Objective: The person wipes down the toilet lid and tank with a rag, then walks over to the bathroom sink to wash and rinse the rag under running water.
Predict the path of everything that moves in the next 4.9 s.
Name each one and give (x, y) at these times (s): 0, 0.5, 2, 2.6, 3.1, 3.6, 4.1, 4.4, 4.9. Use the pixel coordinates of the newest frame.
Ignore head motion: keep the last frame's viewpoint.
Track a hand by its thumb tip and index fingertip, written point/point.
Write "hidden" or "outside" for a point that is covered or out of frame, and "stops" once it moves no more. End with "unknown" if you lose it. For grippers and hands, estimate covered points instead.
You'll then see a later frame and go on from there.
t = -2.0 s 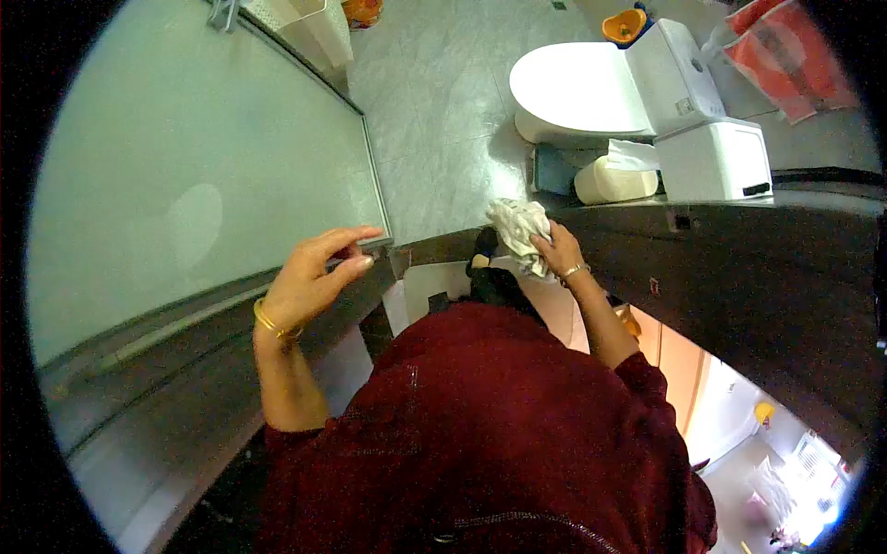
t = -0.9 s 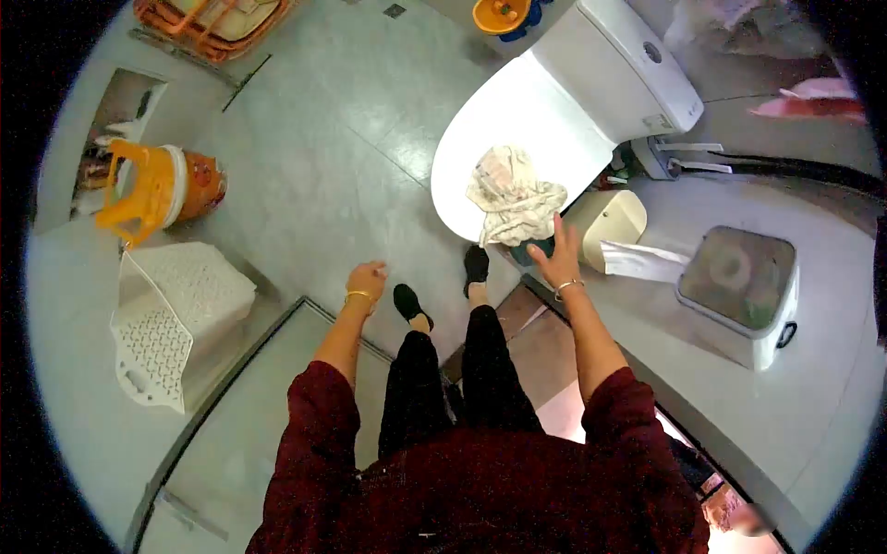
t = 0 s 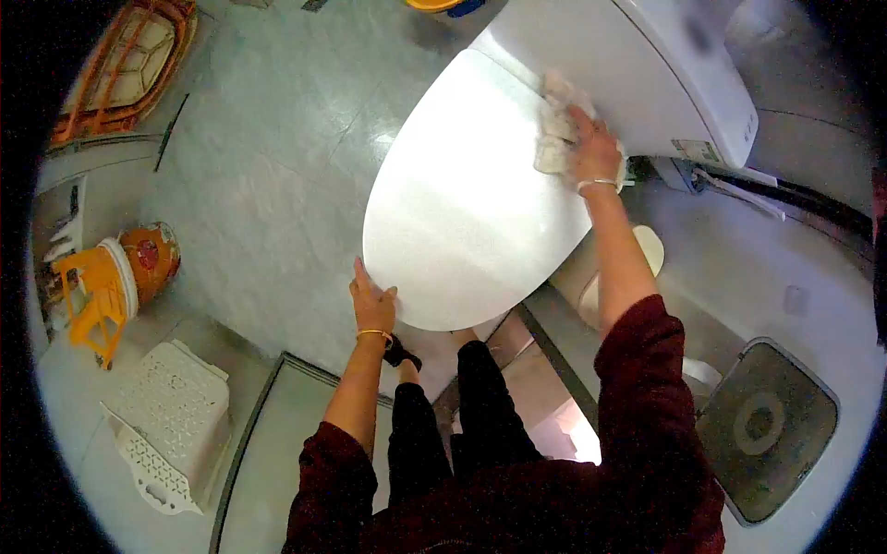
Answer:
off-white rag: (565, 127) (533, 82) (645, 38) outside outside (632, 13) (696, 164) (705, 162) (682, 136)
left hand: (394, 289)/(358, 258) (413, 265)/(350, 230) (408, 255)/(349, 227) (409, 258)/(350, 226) (408, 260)/(350, 222) (417, 256)/(359, 227) stops
right hand: (575, 142)/(571, 113) (532, 78)/(532, 77) outside outside outside outside (737, 133)/(744, 116) (737, 106)/(738, 94) (727, 109)/(728, 96)

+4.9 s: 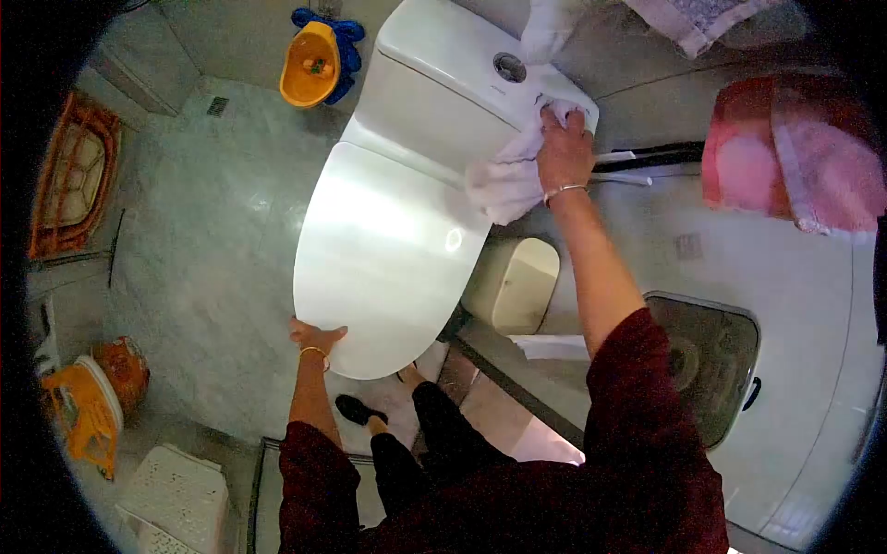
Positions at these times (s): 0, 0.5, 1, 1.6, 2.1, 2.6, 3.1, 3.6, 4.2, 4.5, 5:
off-white rag: (516, 169) (537, 162) (390, 295) (338, 285) (321, 223) (395, 332) (372, 331) (402, 216) (569, 284) (536, 267) (517, 304)
left hand: (348, 328)/(296, 317) (343, 327)/(296, 318) (340, 328)/(290, 318) (339, 333)/(292, 310) (337, 361)/(315, 349) (311, 379)/(308, 373) (332, 338)/(284, 315) (340, 342)/(293, 316) (340, 340)/(296, 317) (448, 361)/(441, 344) (490, 324)/(480, 298)
right hand: (548, 129)/(549, 116) (562, 110)/(566, 94) (382, 335)/(363, 324) (365, 330)/(343, 319) (309, 233)/(307, 211) (417, 334)/(408, 324) (398, 361)/(406, 330) (412, 230)/(415, 217) (557, 303)/(569, 300) (525, 281)/(540, 257) (506, 332)/(511, 312)

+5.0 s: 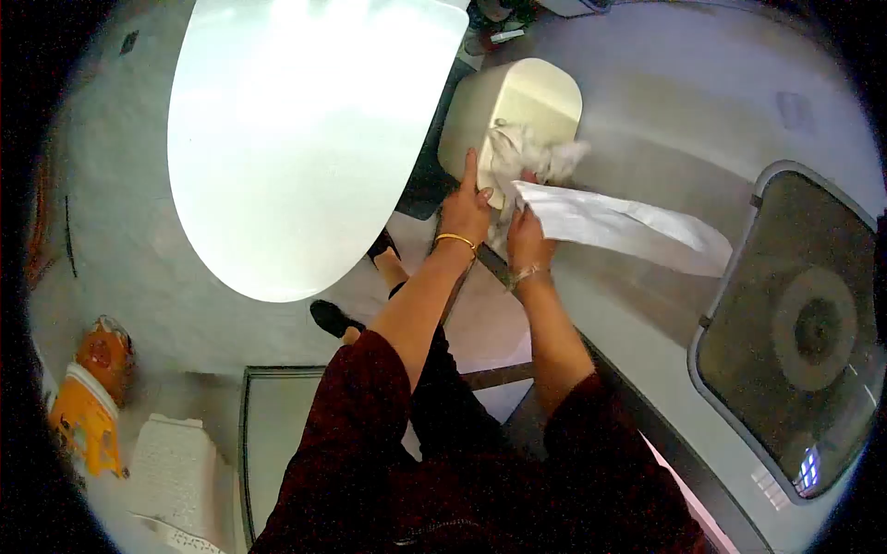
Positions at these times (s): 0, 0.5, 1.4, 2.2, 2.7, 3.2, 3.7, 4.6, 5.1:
off-white rag: (531, 159) (531, 165) (523, 67) (489, 185) (286, 254) (351, 25) outside (158, 5) outside
left hand: (487, 192)/(469, 151) (484, 193)/(466, 148) (483, 194)/(469, 148) (485, 197)/(474, 153) (224, 320)/(231, 308) (239, 264)/(178, 262) (230, 230)/(175, 244) (222, 237)/(168, 245) (215, 237)/(165, 249)
right hand: (513, 205)/(522, 172) (517, 199)/(531, 169) (518, 94)/(520, 74) (500, 230)/(498, 203) (312, 284)/(286, 276) (374, 64)/(371, 26) outside outside outside

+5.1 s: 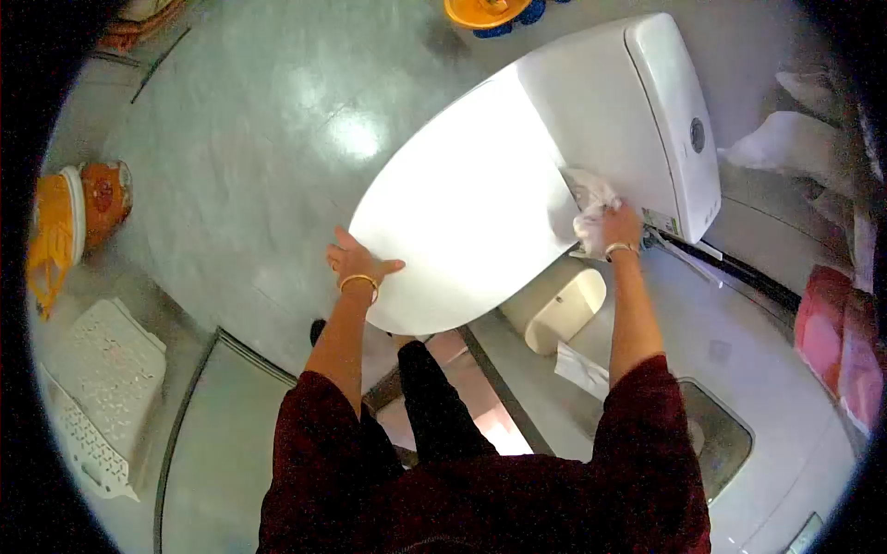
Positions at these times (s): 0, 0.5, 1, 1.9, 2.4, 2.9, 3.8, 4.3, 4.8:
off-white rag: (593, 208) (521, 114) (342, 398) (466, 406) (466, 410) (467, 407) hidden hidden (450, 263)
white toilet lid: (464, 208) (464, 208) (464, 208) (456, 213) (455, 221) (520, 266) hidden hidden (671, 265)
left hand: (398, 266)/(335, 228) (401, 266)/(337, 232) (262, 344)/(259, 342) (366, 308)/(363, 311) (390, 297)/(376, 296) (519, 371)/(505, 369) unknown
right hand: (607, 206)/(614, 194) (529, 132)/(538, 110) (344, 385)/(339, 366) (471, 415)/(470, 404) (472, 421)/(468, 409) (475, 412)/(477, 403) unknown

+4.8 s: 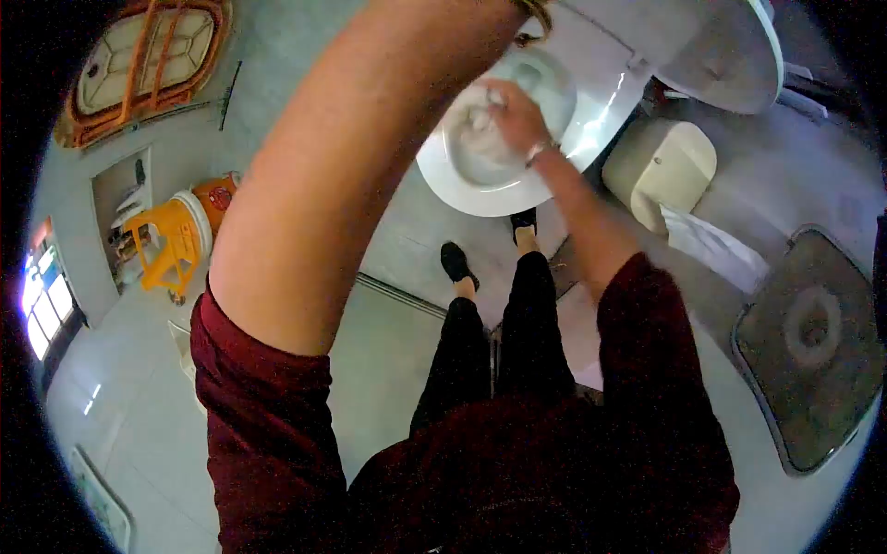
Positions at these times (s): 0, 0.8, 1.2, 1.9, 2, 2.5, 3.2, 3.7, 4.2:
off-white rag: (478, 127) (566, 289) (590, 317) (611, 386) (600, 414) (611, 408) (611, 432) (766, 411) (829, 306)
white toilet lid: (707, 48) (530, 116) (519, 105) (514, 133) (514, 133) (514, 133) (514, 133) (514, 133) hidden
right hand: (493, 71)/(489, 58) (583, 320)/(583, 305) (604, 345)/(603, 336) (601, 403)/(609, 391) (597, 428)/(607, 416) (612, 440)/(627, 423) (626, 459)/(632, 453) (755, 518)/(764, 501) (746, 433)/(753, 419)

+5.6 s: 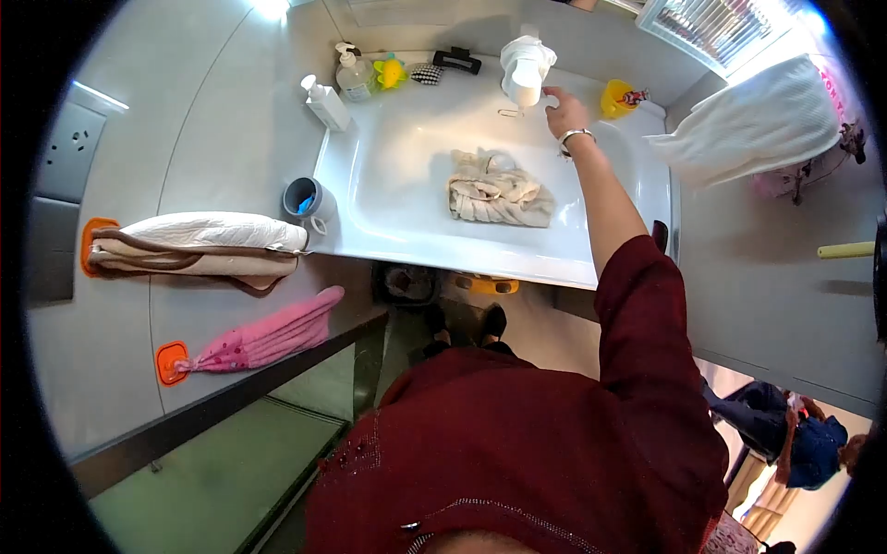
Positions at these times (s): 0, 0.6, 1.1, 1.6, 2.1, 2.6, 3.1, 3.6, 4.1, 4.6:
off-white rag: (496, 193) (483, 193) (504, 163) (484, 171) (513, 186) (470, 151) (465, 167) (473, 166) (465, 166) (485, 182)
left hand: (377, 398)/(373, 392) (444, 208)/(450, 192) (392, 123)/(397, 126) (427, 95)/(434, 88) (422, 138)/(416, 141) (449, 134)/(458, 139) (467, 154)/(475, 171) (454, 136)/(460, 135) (413, 126)/(399, 117) (428, 126)/(411, 123)
right hand: (549, 107)/(547, 91) (507, 212)/(514, 197) (591, 152)/(590, 159) (490, 196)/(484, 169) (526, 173)/(531, 176) (507, 138)/(516, 146) (492, 163)/(488, 157) (509, 174)/(520, 153) (512, 161)/(517, 150) (554, 178)/(567, 167)

